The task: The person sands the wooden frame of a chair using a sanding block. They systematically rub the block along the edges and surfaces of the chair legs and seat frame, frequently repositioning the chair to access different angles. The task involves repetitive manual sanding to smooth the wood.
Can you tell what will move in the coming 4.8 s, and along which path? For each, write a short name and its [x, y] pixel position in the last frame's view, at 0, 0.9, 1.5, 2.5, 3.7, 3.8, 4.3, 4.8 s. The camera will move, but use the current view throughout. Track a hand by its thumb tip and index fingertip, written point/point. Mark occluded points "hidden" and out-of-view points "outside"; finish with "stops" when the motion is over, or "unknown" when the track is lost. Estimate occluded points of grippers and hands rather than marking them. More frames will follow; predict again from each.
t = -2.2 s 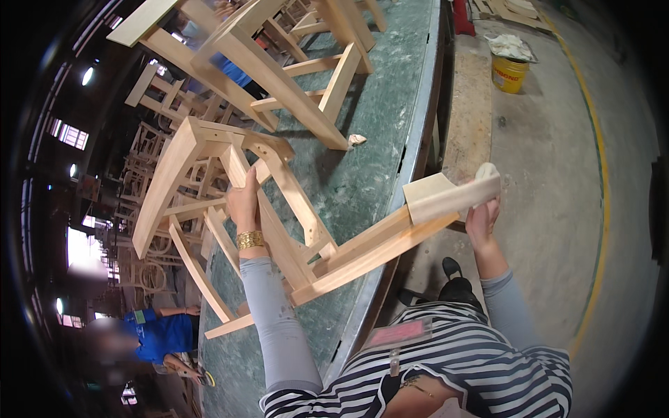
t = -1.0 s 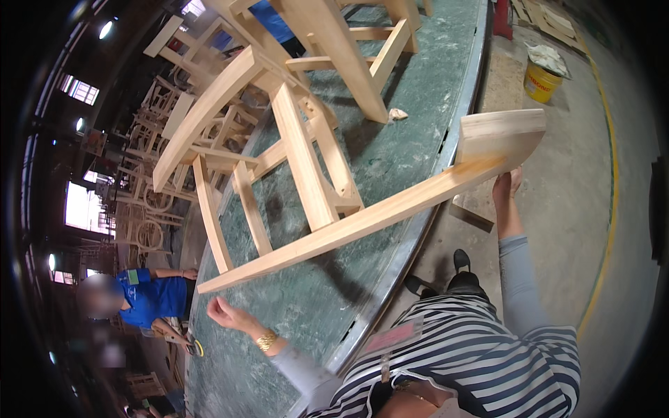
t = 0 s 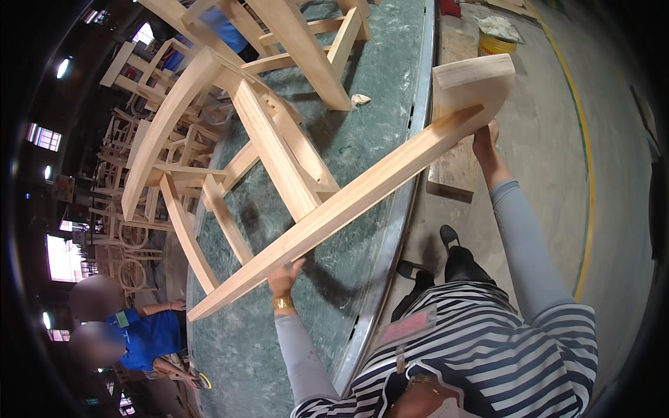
wooden chair frame: [287, 172] [282, 196] [234, 207] [224, 195] [218, 137] [213, 142] [218, 137] [216, 156]
white cloth: hidden [461, 32] outside [346, 42] [261, 11] [255, 10] [280, 14] [376, 143]
left hand: [308, 256]/[290, 247] [278, 362]/[252, 364] [229, 349]/[217, 353] [213, 343]/[204, 349] [180, 201]/[182, 209] [176, 205]/[183, 213] [173, 205]/[190, 215] [175, 213]/[190, 223]
right hand: [485, 106]/[480, 104] [456, 30]/[440, 33] outside [352, 39]/[346, 51] [266, 0]/[266, 0] [279, 15]/[279, 17] [305, 23]/[303, 28] [371, 123]/[374, 121]

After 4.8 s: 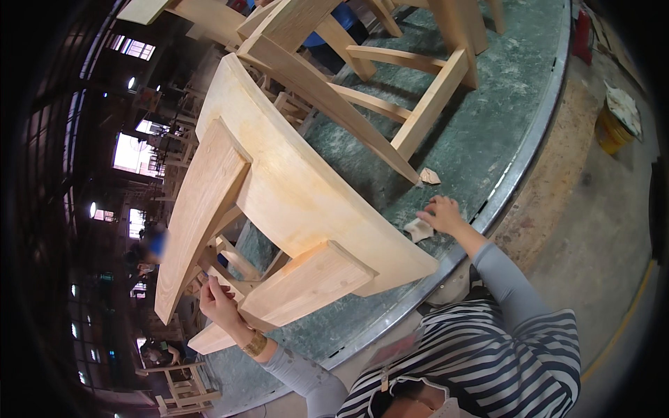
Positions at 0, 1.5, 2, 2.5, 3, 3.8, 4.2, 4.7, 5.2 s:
crumpled beige sanding wad: [430, 177] [209, 95] [208, 102] [211, 97] [207, 98] [203, 96] [208, 51] [382, 188] [349, 249]
right hand: [423, 207]/[428, 204] [208, 110]/[218, 91] [214, 107]/[222, 92] [215, 103]/[222, 90] [218, 106]/[217, 91] [210, 104]/[213, 92] [206, 64]/[211, 54] [375, 201]/[357, 183] [359, 253]/[358, 249]

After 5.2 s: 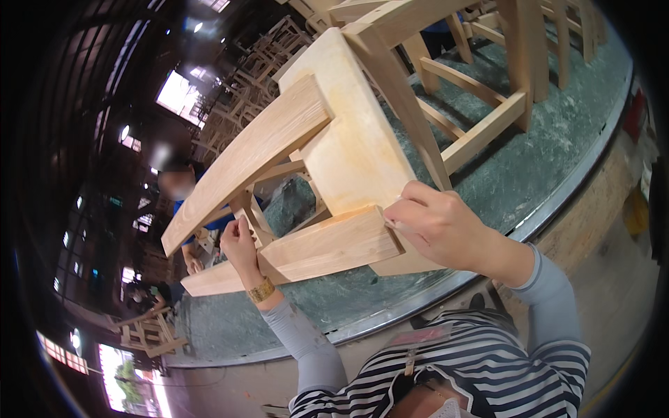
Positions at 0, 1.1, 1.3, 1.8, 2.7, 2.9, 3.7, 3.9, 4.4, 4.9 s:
wooden chair frame: [287, 183] [288, 193] [291, 191] [288, 192] [290, 193] [292, 191] [303, 197] [292, 190] [294, 187] [280, 174]
crumpled beige sanding wad: [395, 216] [387, 223] [385, 214] [394, 230] [387, 215] [412, 171] [496, 188] stops
left hand: [242, 217]/[247, 223] [245, 215]/[249, 220] [245, 215]/[249, 221] [244, 216]/[248, 220] [245, 215]/[249, 219] [243, 215]/[247, 218] [240, 218]/[246, 225] [242, 220]/[248, 227] [242, 217]/[248, 223] [257, 200]/[259, 212]
right hand: [401, 224]/[401, 220] [400, 212]/[395, 210] [398, 205]/[393, 203] [405, 220]/[400, 219] [399, 204]/[393, 201] [415, 157]/[415, 152] [438, 232]/[437, 222] [428, 239]/[428, 231] [419, 240]/[418, 236] [460, 145]/[458, 142]

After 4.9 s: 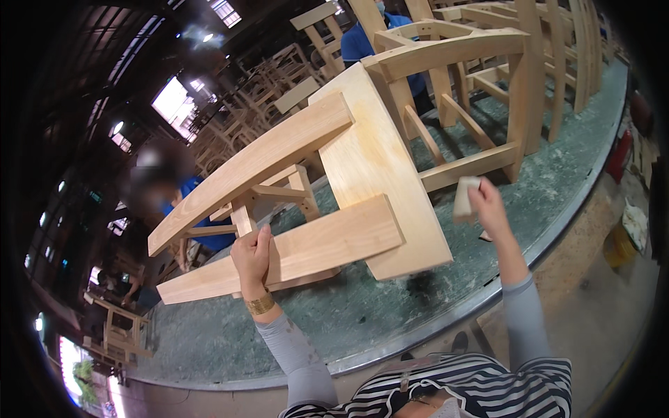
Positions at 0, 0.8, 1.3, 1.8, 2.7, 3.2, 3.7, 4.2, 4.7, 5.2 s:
wooden chair frame: [293, 199] [298, 202] [293, 202] [290, 209] [299, 192] [292, 191] [286, 186] [291, 183] [283, 191] [275, 196]
white cloth: [465, 199] [376, 89] [386, 113] [388, 118] [446, 158] [405, 183] [400, 182] [436, 248] [454, 199] [427, 167]
left hand: [266, 222]/[265, 234] [292, 233]/[289, 252] [295, 240]/[295, 257] [294, 240]/[295, 258] [287, 221]/[286, 238] [276, 212]/[276, 233] [269, 206]/[270, 225] [273, 201]/[272, 221] [269, 191]/[267, 209] [278, 161]/[277, 173]
right hand: [471, 190]/[468, 188] [358, 75]/[360, 68] [370, 93]/[370, 84] [370, 95]/[369, 83] [422, 142]/[430, 136] [414, 179]/[418, 182] [407, 174]/[410, 177] [426, 214]/[426, 214] [465, 185]/[460, 187] [437, 153]/[434, 156]

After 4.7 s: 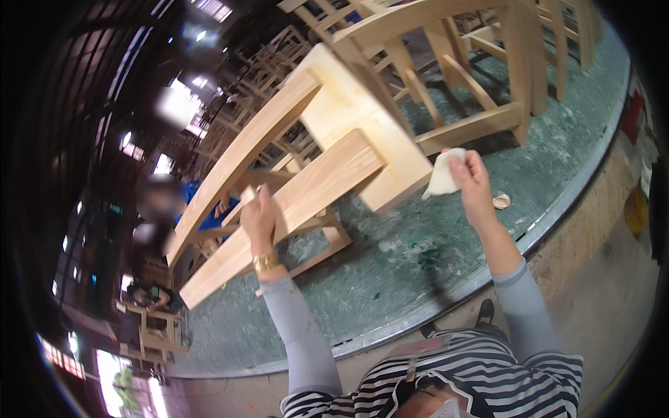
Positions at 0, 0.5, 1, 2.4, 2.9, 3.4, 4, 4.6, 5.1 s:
wooden chair frame: [282, 183] [267, 195] [281, 200] [239, 241] stops
white cloth: [444, 173] [414, 144] [423, 168] [415, 295] [479, 249] [448, 270] [417, 263] [438, 252] [423, 205]
crumpled beige sanding wad: [501, 202] [501, 202] [501, 202] [501, 202] [501, 202] [501, 202] [499, 204] [519, 211] [534, 206]
left hand: [265, 186]/[268, 203] [272, 156]/[275, 167] [261, 161]/[267, 170] [369, 277]/[368, 272] [444, 275]/[445, 258] [448, 276]/[447, 269] [417, 264]/[416, 260] [436, 252]/[436, 247] [416, 209]/[418, 203]
right hand: [453, 158]/[450, 161] [421, 129]/[420, 132] [425, 154]/[424, 153] [414, 295]/[416, 290] [479, 245]/[479, 247] [449, 261]/[446, 263] [505, 204]/[502, 194] [515, 214]/[520, 211] [535, 209]/[534, 205]

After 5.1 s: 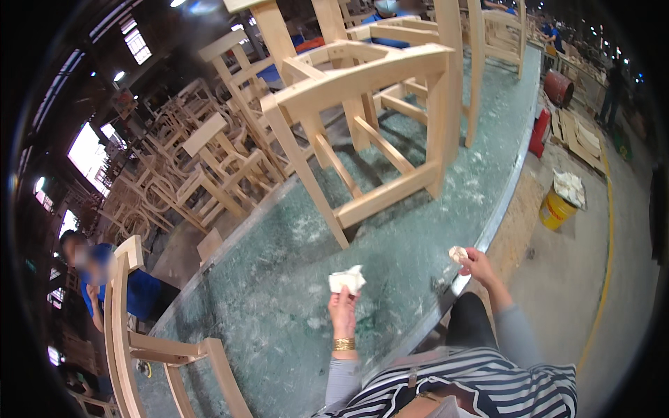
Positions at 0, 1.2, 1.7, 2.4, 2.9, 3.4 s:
wooden chair frame: [350, 104] [343, 108] [309, 137] [274, 191] [273, 202] [267, 223]
white cloth: [346, 280] [248, 160] [226, 220] [264, 326] [251, 278] [213, 302]
crumpled beige sanding wad: [458, 255] hidden [418, 147] [417, 112] [357, 123] [439, 155]
left hand: [340, 285]/[340, 278] [255, 160]/[261, 153] [231, 230]/[225, 221] [269, 317]/[265, 298] [268, 287]/[249, 285] [221, 315]/[219, 307]
right hand: [459, 257]/[456, 253] [441, 99]/[433, 100] [419, 150]/[412, 148] [418, 114]/[410, 111] [364, 125]/[359, 132] [439, 158]/[439, 153]

